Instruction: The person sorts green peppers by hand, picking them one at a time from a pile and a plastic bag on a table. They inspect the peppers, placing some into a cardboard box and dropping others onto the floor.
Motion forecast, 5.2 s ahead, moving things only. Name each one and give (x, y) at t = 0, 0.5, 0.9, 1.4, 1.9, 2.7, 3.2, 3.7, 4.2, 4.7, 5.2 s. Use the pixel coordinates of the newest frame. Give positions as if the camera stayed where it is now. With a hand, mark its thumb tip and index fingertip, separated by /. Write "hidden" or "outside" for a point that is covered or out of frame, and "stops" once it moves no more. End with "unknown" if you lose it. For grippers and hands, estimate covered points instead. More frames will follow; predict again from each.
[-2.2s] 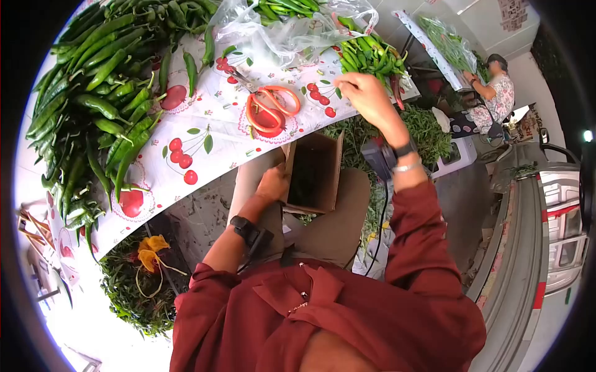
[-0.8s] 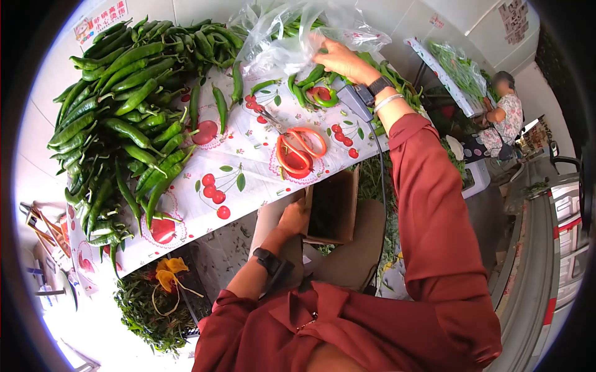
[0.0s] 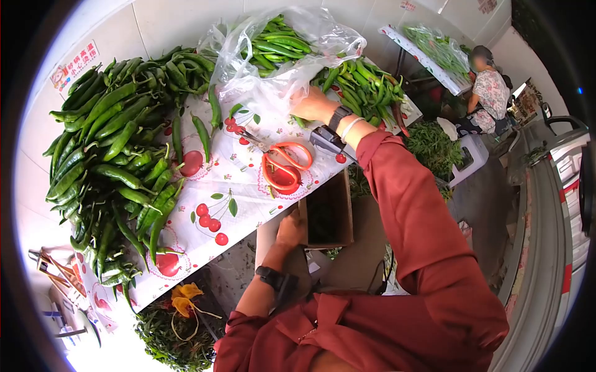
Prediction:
clear plastic bag of peppers: (279, 54) (288, 90) stops
long green pepper with a brown tip: hidden hidden hidden hidden hidden (365, 152) (358, 182) (345, 203) hidden hidden hidden
pair of slim green peppers: hidden hidden hidden hidden hidden (391, 174) (387, 196) (370, 207) (369, 202) (357, 201) (296, 159)
right hand: (287, 110)/(285, 100) (316, 113)/(308, 101) (398, 98)/(397, 98) (382, 94)/(390, 100) (377, 86)/(383, 90) (397, 164)/(386, 154) (391, 189)/(380, 181) (373, 199)/(366, 195) (380, 196)/(372, 194) (375, 200)/(368, 196) (301, 156)/(295, 157)

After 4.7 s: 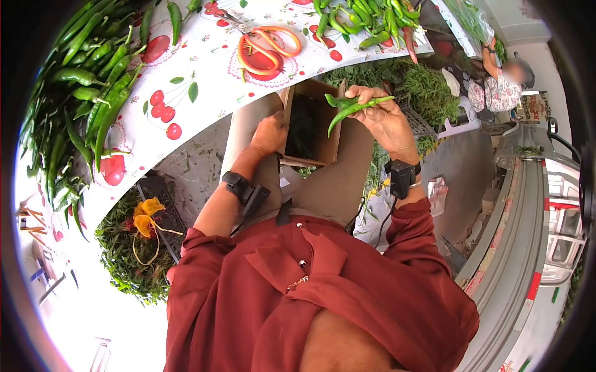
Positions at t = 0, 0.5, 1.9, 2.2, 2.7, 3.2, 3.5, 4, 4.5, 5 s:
pair of slim green peppers: (348, 108) (282, 47) (164, 7) stops
withered red pepper: (410, 44) (410, 44) (411, 44) (417, 45) (426, 57) (423, 75) (401, 94) (342, 127) hidden hidden
blemished green pepper: (374, 40) (374, 40) (374, 40) (374, 40) (374, 40) (374, 40) (374, 40) (374, 40) (373, 42) (386, 29)
right hand: (373, 108)/(365, 101) (291, 30)/(282, 33) (407, 42)/(413, 49) (420, 38)/(419, 45) (435, 66)/(422, 62) (433, 87)/(417, 81) (414, 104)/(396, 102) (359, 127)/(352, 133) (387, 51)/(383, 41) (386, 38)/(388, 27)

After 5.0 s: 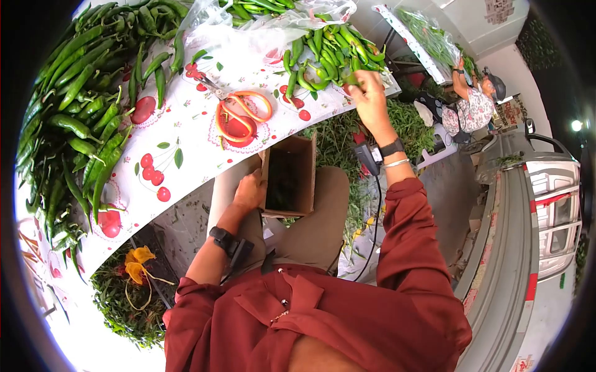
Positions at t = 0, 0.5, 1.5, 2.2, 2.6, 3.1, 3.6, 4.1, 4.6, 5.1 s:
blemished green pepper: (350, 80) (374, 92) hidden hidden hidden hidden hidden hidden hidden hidden
small thin green pepper: hidden hidden hidden hidden (327, 80) (343, 121) (339, 160) (155, 114) stops
thick green pepper: hidden hidden hidden hidden hidden (293, 51) (293, 51) (292, 54) (291, 56) (313, 60)
right hand: (351, 90)/(352, 78) (386, 92)/(380, 89) (289, 83)/(309, 82) (303, 78)/(312, 76) (328, 68)/(324, 73) (350, 112)/(339, 116) (337, 155)/(335, 158) (264, 74)/(264, 70) (278, 59)/(289, 51) (321, 56)/(316, 50)

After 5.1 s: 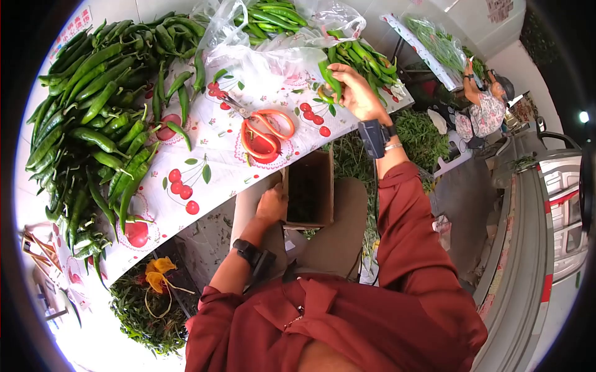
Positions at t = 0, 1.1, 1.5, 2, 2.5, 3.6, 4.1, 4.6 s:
thick green pepper: (330, 78) (412, 153) (391, 156) (322, 177) (336, 182) (329, 164) (206, 103) (206, 103)
short green pepper: hidden (416, 166) (395, 181) (342, 192) (347, 188) hidden hidden (279, 122)
right hand: (337, 74)/(332, 68) (419, 166)/(418, 157) (400, 174)/(399, 163) (344, 185)/(338, 177) (348, 182)/(348, 174) (338, 184)/(330, 174) (220, 87)/(218, 78) (284, 120)/(267, 106)

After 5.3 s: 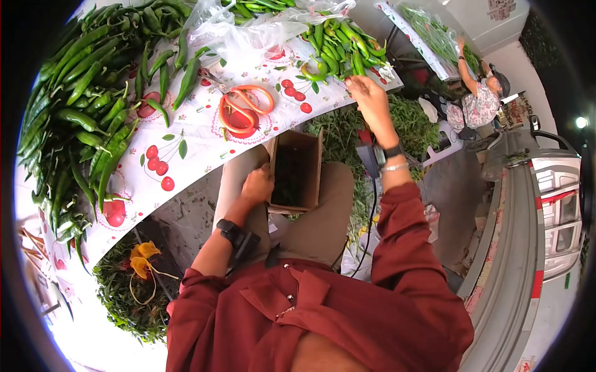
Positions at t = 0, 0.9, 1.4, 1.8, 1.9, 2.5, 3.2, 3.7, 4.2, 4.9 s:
long light green pepper: hidden hidden (307, 55) (329, 56) (332, 58) (325, 82) (164, 111) stops
short light green pepper: hidden hidden hidden hidden (346, 49) (346, 76) (172, 71) stops
curled green pepper with an orange tip: (316, 75) (316, 75) (316, 75) (316, 75) (316, 75) (316, 75) (291, 79) (314, 81) (327, 112) (146, 105)
right hand: (350, 82)/(352, 80) (325, 67)/(336, 58) (314, 58)/(316, 58) (346, 56)/(340, 58) (356, 60)/(347, 60) (361, 85)/(349, 81) (291, 75)/(301, 72) (314, 70)/(305, 70) (329, 102)/(322, 102) (252, 64)/(247, 61)

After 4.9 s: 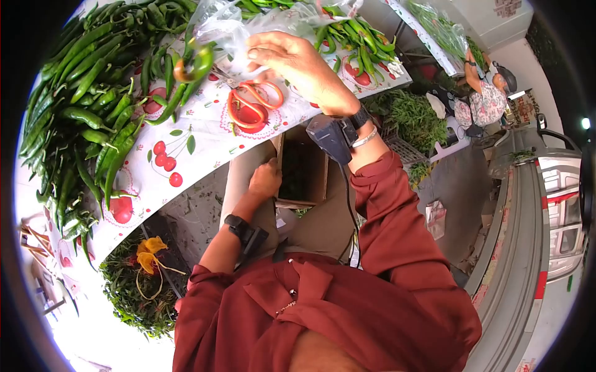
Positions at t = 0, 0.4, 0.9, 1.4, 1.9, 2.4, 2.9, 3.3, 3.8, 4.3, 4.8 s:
small pale green pepper: hidden (316, 62) (314, 62) (322, 63) (350, 100) hidden hidden hidden hidden hidden hidden
bunch of green peppers: (359, 40) (359, 40) (359, 40) (359, 40) (359, 40) (359, 40) (353, 34) (346, 33) (344, 37) (346, 40) (348, 44)
right hand: (262, 58)/(257, 56) (323, 64)/(340, 58) (315, 69)/(326, 70) (320, 71)/(331, 74) (355, 101)/(349, 101) (354, 127)/(350, 127) (357, 34)/(371, 27) (336, 34)/(356, 20) (340, 39)/(350, 22) (339, 51)/(348, 31) (361, 46)/(358, 35)

